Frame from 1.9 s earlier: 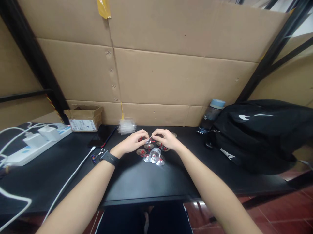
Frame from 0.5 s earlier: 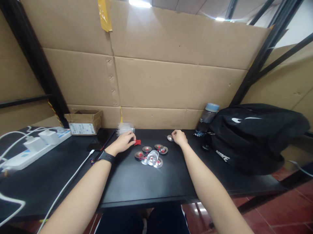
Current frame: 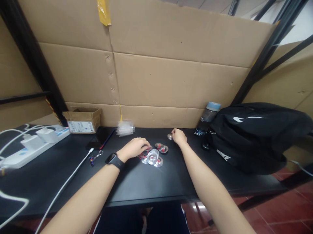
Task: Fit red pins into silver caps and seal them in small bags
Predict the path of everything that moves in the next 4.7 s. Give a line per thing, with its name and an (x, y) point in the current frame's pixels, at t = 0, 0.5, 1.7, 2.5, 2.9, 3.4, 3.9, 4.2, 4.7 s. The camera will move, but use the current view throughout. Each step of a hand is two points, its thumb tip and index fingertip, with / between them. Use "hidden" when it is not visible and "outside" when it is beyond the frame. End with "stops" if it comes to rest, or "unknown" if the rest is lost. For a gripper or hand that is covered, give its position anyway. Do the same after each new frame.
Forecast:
silver cap: (149, 149) (149, 148) (170, 136) (170, 136) (169, 136) (169, 136) (169, 136) hidden hidden
silver cap: (141, 155) (141, 155) (141, 155) (140, 154) (140, 155) (141, 139) (148, 137) (158, 134) (171, 135)
red pin: (148, 149) (148, 148) (137, 138) hidden hidden hidden hidden hidden hidden
red pin: (140, 154) (140, 154) (140, 154) (141, 154) (140, 155) (142, 139) (149, 137) (139, 137) (138, 140)
left hand: (149, 147)/(151, 149) (149, 148)/(149, 150) (136, 139)/(137, 139) (140, 154)/(142, 155) (139, 154)/(142, 155) (141, 138)/(143, 138) (146, 138)/(143, 138) (136, 138)/(137, 139) (136, 141)/(137, 141)
right hand: (173, 135)/(171, 134) (169, 136)/(171, 133) (169, 139)/(169, 134) (169, 139)/(168, 135) (166, 138)/(166, 130) (151, 143)/(150, 131) (143, 146)/(144, 134) (153, 139)/(154, 132) (168, 139)/(168, 134)

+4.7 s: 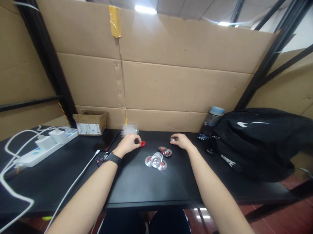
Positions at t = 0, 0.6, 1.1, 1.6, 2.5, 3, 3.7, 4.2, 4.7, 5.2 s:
silver cap: (162, 150) (162, 149) (153, 144) (158, 142) (172, 140) (174, 140) hidden hidden (173, 140) hidden
silver cap: (167, 153) (167, 153) (167, 153) (167, 153) (167, 153) (167, 153) (164, 149) (156, 138) (154, 140) (165, 134)
red pin: (163, 150) (163, 149) (155, 148) (143, 138) (144, 143) hidden hidden hidden hidden hidden
red pin: (167, 153) (167, 153) (167, 153) (167, 153) (167, 153) (167, 153) (164, 149) (155, 139) (152, 140) (145, 139)
left hand: (140, 144)/(141, 144) (144, 142)/(145, 144) (152, 146)/(154, 145) (142, 135)/(141, 137) (143, 141)/(142, 143) (143, 140)/(143, 142) (150, 145)/(151, 146) (156, 143)/(156, 139) (154, 141)/(153, 141) (142, 140)/(143, 141)
right hand: (171, 143)/(171, 138) (163, 153)/(162, 149) (154, 144)/(152, 144) (159, 139)/(157, 140) (175, 137)/(173, 138) (176, 137)/(174, 135) (164, 149)/(167, 149) (156, 137)/(154, 142) (153, 139)/(156, 144) (160, 136)/(165, 134)

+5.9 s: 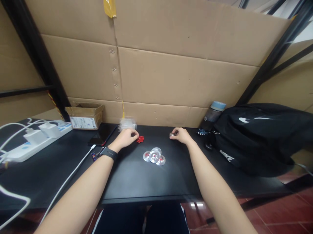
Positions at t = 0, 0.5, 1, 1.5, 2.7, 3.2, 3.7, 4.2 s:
silver cap: (154, 157) (154, 156) (152, 141) (155, 133) (173, 134) stops
silver cap: hidden hidden (155, 155) (155, 155) (155, 155) (156, 155) (154, 151) (155, 137)
red pin: (154, 157) (152, 147) (150, 137) (154, 132) hidden hidden hidden hidden
left hand: (138, 135)/(139, 137) (154, 159)/(156, 156) (152, 140)/(151, 140) (150, 134)/(149, 134) (147, 144)/(150, 144) (157, 156)/(156, 156) (156, 148)/(154, 151) (152, 137)/(153, 137)
right hand: (170, 138)/(173, 134) (166, 136)/(166, 134) (152, 150)/(154, 143) (152, 140)/(152, 127) (171, 137)/(171, 134) (174, 139)/(173, 134) (169, 135)/(168, 132) (151, 144)/(149, 134)

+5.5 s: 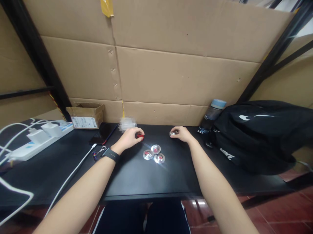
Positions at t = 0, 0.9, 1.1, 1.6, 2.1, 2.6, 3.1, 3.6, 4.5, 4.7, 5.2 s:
silver cap: (156, 150) (155, 147) (153, 141) (155, 138) (168, 129) (173, 133) stops
silver cap: (148, 155) (148, 155) (148, 155) (148, 155) (148, 155) (148, 155) (147, 156) (146, 149) (151, 140) (152, 141) (153, 134)
red pin: (156, 150) (155, 147) (154, 141) (154, 138) (144, 131) (141, 136) hidden hidden hidden hidden hidden
red pin: (148, 155) (148, 155) (148, 155) (148, 155) (148, 155) (148, 155) (147, 155) (146, 147) (150, 140) (150, 141) (152, 135)
left hand: (143, 138)/(144, 136) (154, 146)/(154, 148) (151, 142)/(152, 143) (150, 139)/(152, 139) (141, 132)/(141, 132) (138, 134)/(138, 136) (146, 156)/(147, 152) (149, 149)/(149, 150) (149, 139)/(149, 140) (150, 142)/(151, 142) (148, 137)/(148, 134)
right hand: (171, 137)/(171, 133) (161, 147)/(157, 138) (153, 148)/(151, 135) (152, 145)/(150, 136) (166, 134)/(166, 127) (172, 136)/(172, 133) (171, 137)/(171, 129) (154, 149)/(152, 140) (150, 148)/(150, 138) (150, 149)/(149, 138) (151, 140)/(154, 130)

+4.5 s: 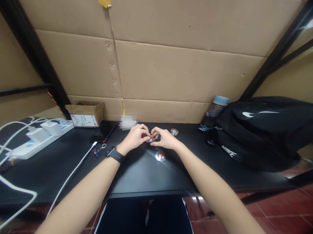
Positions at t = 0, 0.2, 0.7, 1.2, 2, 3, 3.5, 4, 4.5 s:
silver cap: (152, 138) (153, 138) (154, 132) (165, 127) (174, 131) (175, 132) (175, 132) hidden hidden
silver cap: (160, 156) (160, 156) (160, 156) (160, 156) (160, 156) (156, 135) (154, 131) (165, 123) (176, 130)
red pin: (151, 138) (152, 139) (153, 133) (142, 129) hidden hidden hidden hidden hidden
red pin: (161, 155) (161, 155) (161, 155) (161, 155) (161, 155) (155, 135) (153, 131) (142, 129) (141, 134)
left hand: (150, 137)/(150, 138) (152, 139)/(152, 140) (149, 135)/(149, 132) (141, 132)/(142, 129) (143, 128)/(145, 130) (152, 137)/(154, 136) (150, 132)/(150, 131) (141, 128)/(142, 127) (140, 132)/(140, 132)
right hand: (151, 146)/(152, 136) (151, 147)/(150, 135) (152, 137)/(155, 128) (160, 131)/(163, 125) (175, 135)/(174, 130) (158, 135)/(157, 134) (150, 135)/(152, 130) (161, 127)/(162, 122) (174, 133)/(175, 130)

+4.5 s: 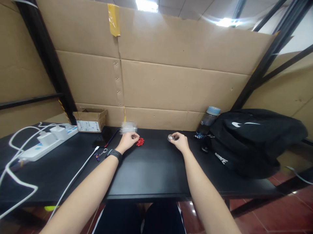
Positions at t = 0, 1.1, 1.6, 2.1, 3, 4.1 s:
left hand: (139, 138)/(139, 138) (128, 148)/(130, 148) (123, 180)/(128, 168) (122, 183)/(127, 169) stops
right hand: (171, 140)/(171, 137) (175, 161)/(173, 155) (173, 175)/(172, 164) (175, 177)/(173, 166) (169, 179)/(169, 166) (169, 179)/(169, 167)

